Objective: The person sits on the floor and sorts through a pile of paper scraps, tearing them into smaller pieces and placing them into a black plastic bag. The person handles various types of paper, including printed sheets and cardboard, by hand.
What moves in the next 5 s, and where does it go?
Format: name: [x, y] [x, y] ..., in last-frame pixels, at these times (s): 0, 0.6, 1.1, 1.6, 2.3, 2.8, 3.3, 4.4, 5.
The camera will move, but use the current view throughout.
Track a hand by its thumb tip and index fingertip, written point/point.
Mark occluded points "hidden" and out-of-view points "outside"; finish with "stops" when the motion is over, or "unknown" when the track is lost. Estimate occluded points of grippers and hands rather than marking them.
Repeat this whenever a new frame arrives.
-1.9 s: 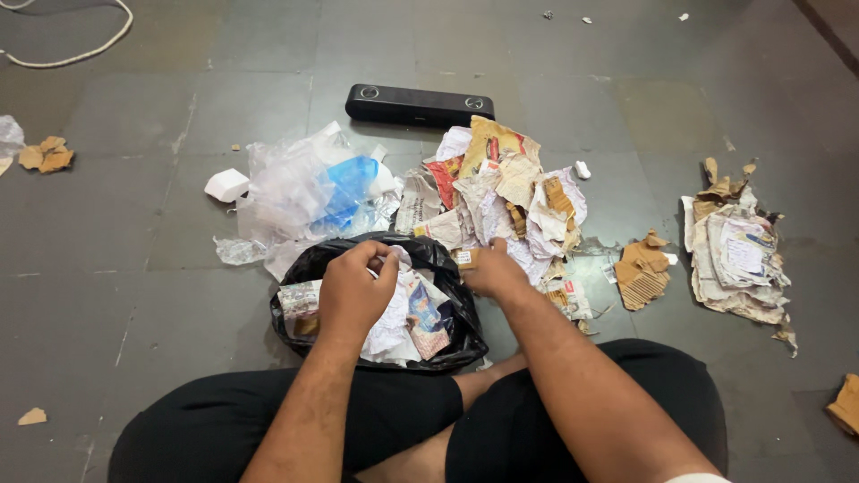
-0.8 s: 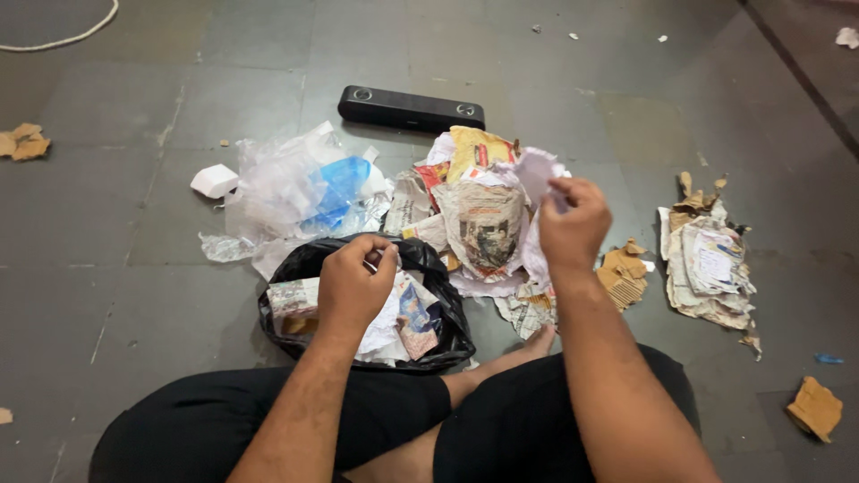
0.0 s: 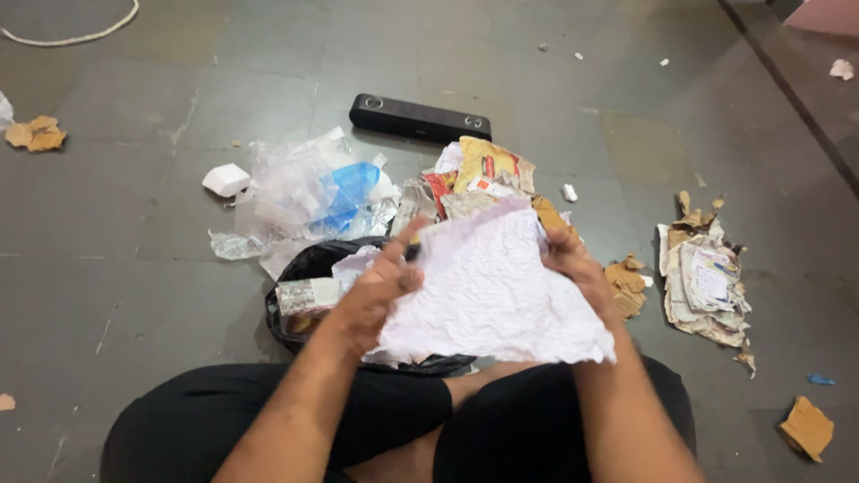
large crumpled white paper sheet: [490, 288] [429, 244] [429, 262] [434, 252] [444, 250] [442, 243] [447, 275] [437, 267] [435, 276]
left hand: [419, 279]/[424, 222] [381, 273]/[376, 224] [360, 269]/[354, 226] [344, 260]/[352, 243] [372, 242]/[363, 244] [414, 269]/[418, 255] [429, 285]/[435, 262] [409, 293]/[415, 241] [398, 279]/[411, 265]
right hand: [541, 254]/[540, 227] [502, 291]/[494, 236] [506, 263]/[506, 215] [503, 255]/[504, 239] [509, 236]/[517, 233] [427, 295]/[432, 271] [442, 275]/[455, 224] [460, 295]/[443, 230] [459, 281]/[439, 267]

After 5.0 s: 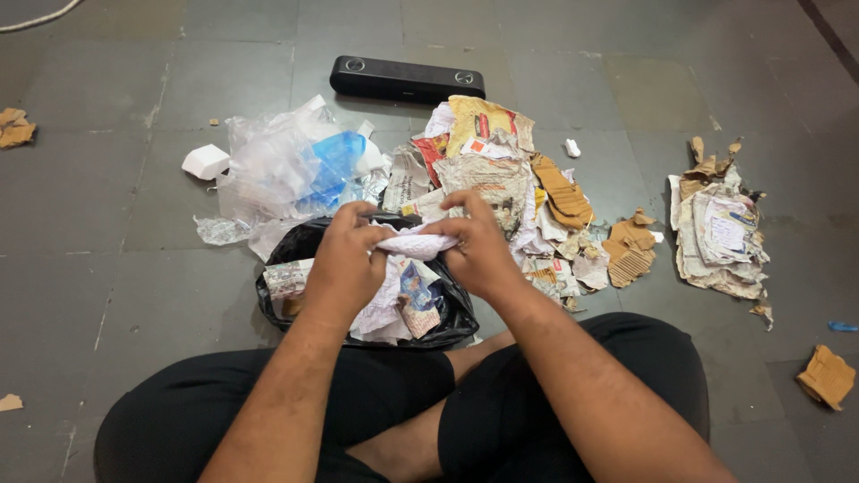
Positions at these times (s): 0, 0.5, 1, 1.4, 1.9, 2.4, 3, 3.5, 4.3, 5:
large crumpled white paper sheet: [416, 244] [413, 246] [283, 280] hidden hidden hidden [310, 268] stops
newspaper piece with photo: [489, 190] [489, 190] [489, 190] [493, 195] [499, 196] [490, 195] [463, 202] [438, 230] [430, 240] [392, 233]
left hand: [380, 249]/[393, 233] [417, 263]/[416, 235] [335, 276]/[312, 259] [339, 267]/[319, 260] [349, 265]/[314, 259] [348, 257]/[312, 248] [408, 221]/[388, 196] [404, 239]/[402, 190] [396, 289]/[380, 199] [375, 260]/[371, 208]
right hand: [447, 246]/[424, 233] [411, 264]/[419, 246] [436, 240]/[450, 220] [480, 209]/[498, 196] [490, 217]/[497, 215] [486, 217]/[490, 214] [477, 195]/[472, 181] [449, 247]/[438, 176] [472, 271]/[457, 167] [458, 248]/[451, 171]

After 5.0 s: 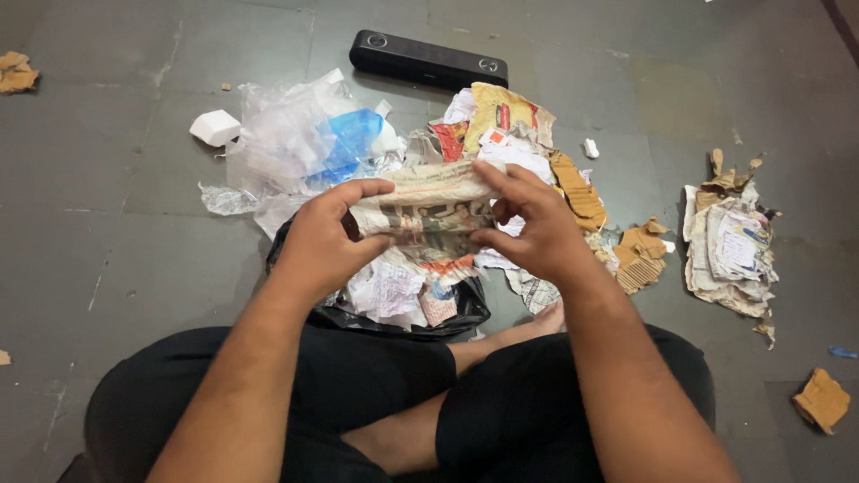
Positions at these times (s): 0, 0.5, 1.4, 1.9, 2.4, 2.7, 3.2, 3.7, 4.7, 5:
newspaper piece with photo: [427, 215] [433, 207] [426, 211] [384, 208] [411, 228] [357, 239] [365, 236] [353, 240] stops
smaller wrinkled white paper sheet: [517, 164] [517, 164] [517, 164] [517, 164] [517, 164] [509, 203] [505, 202] [472, 205] [448, 222] [431, 221]
left hand: [389, 245]/[390, 191] [390, 212]/[383, 199] [399, 214]/[408, 181] [354, 193]/[386, 182] [379, 212]/[413, 212] [350, 248]/[317, 222] [374, 268]/[339, 228] [428, 226]/[402, 173] [401, 202]/[400, 205] [377, 189]/[380, 181]
right hand: [475, 240]/[475, 160] [480, 217]/[476, 202] [413, 247]/[444, 182] [423, 268]/[446, 171] [430, 227]/[435, 165] [535, 192]/[544, 174] [525, 204]/[524, 202] [509, 177]/[511, 160] [480, 195]/[476, 189] [466, 205]/[481, 147]

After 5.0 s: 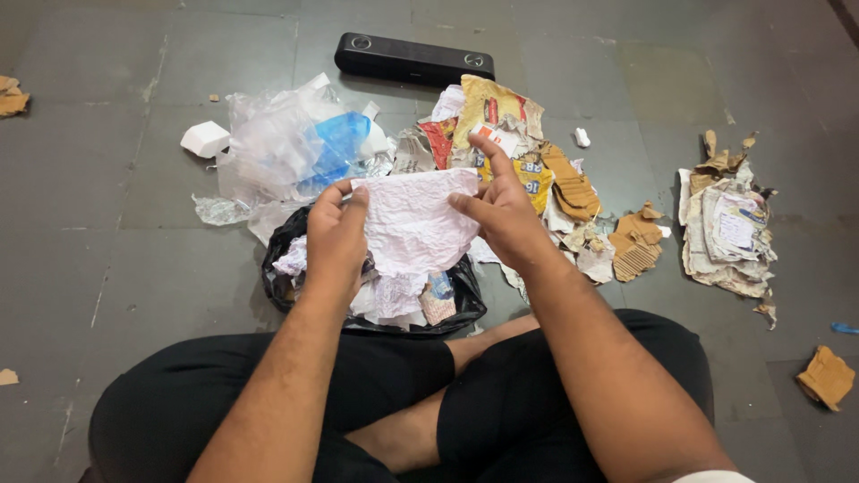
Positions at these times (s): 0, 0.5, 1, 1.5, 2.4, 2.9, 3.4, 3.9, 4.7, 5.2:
smaller wrinkled white paper sheet: [419, 219] [426, 206] [420, 211] [419, 194] [402, 259] [409, 268] [427, 271] stops
yellow paper with blue numbers: [528, 181] [528, 181] [528, 181] [528, 181] [528, 181] [508, 191] [524, 165] [456, 219] [449, 216] [442, 225]
left hand: [365, 189]/[368, 181] [409, 234]/[401, 183] [382, 222]/[388, 206] [375, 198]/[376, 186] [388, 271]/[378, 252] [377, 294]/[378, 260] [411, 238]/[395, 234] [439, 237]/[387, 164] [416, 248]/[412, 195] [404, 237]/[397, 222]
right hand: [454, 201]/[467, 143] [452, 218]/[447, 173] [458, 215]/[444, 197] [460, 186]/[445, 184] [398, 278]/[384, 250] [520, 194]/[530, 183] [538, 174]/[537, 160] [498, 217]/[509, 192] [457, 253]/[454, 183] [457, 235]/[450, 222]

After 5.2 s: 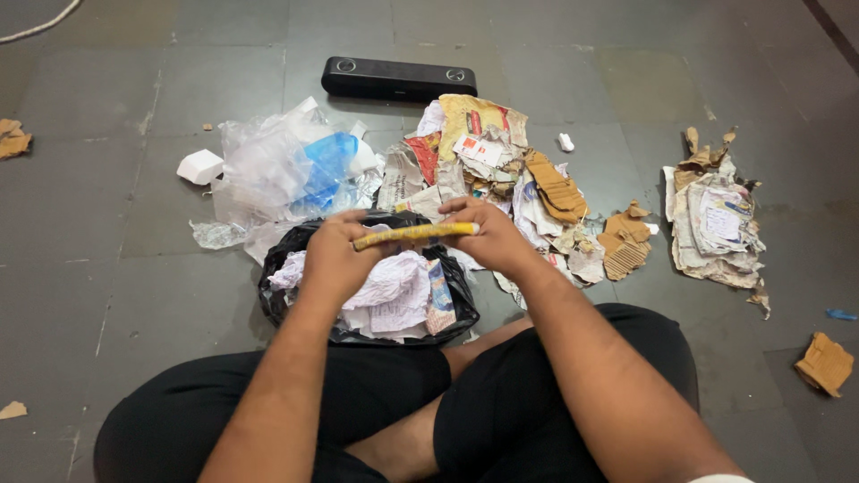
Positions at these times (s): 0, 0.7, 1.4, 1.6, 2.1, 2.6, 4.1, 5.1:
yellow paper with blue numbers: [416, 235] [353, 252] [350, 279] [347, 268] [332, 255] [337, 257] [315, 259] [315, 259]
brown corrugated cardboard piece: [556, 186] [556, 186] [556, 186] [556, 186] [556, 186] [545, 181] [376, 218] [403, 273]
left hand: [389, 248]/[383, 234] [324, 264]/[291, 250] [410, 304]/[382, 256] [409, 292]/[374, 248] [412, 289]/[380, 240] [409, 269]/[381, 233] [393, 235]/[393, 224] [396, 281]/[372, 270]
right hand: [443, 242]/[435, 230] [420, 259]/[420, 232] [451, 235]/[455, 218] [453, 231]/[459, 216] [535, 214]/[535, 204] [541, 211]/[556, 189] [419, 256]/[439, 181] [491, 175]/[496, 158]

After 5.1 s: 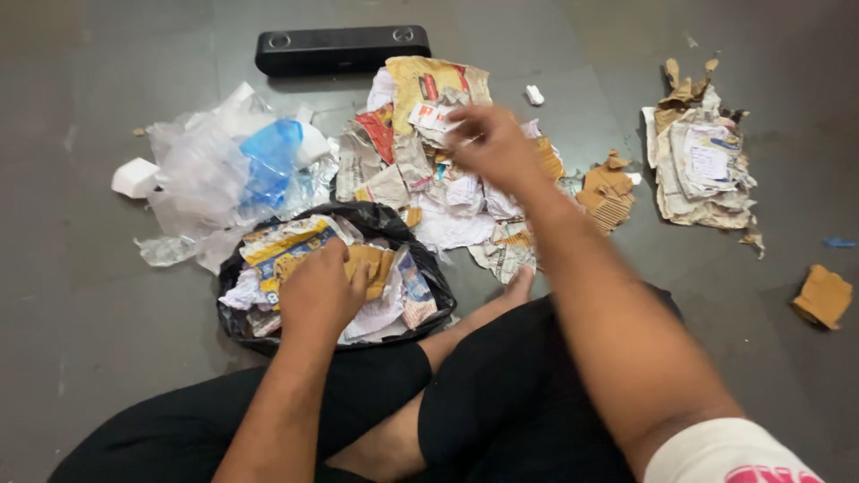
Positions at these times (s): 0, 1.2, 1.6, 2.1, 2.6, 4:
brown corrugated cardboard piece: [360, 268] [328, 299] stops
beige newspaper scrap with red and blue print: hidden [489, 136] [414, 179] [385, 235] [354, 222] [381, 304]
left hand: [364, 273]/[338, 264] [367, 243]/[354, 237] [347, 224]/[308, 173] [370, 250]/[356, 197] [350, 246]/[329, 196] [359, 301]/[352, 271]
right hand: [451, 146]/[456, 125] [489, 115]/[480, 97] [445, 159]/[441, 96] [399, 195]/[393, 152] [385, 226]/[367, 200] [421, 288]/[393, 289]

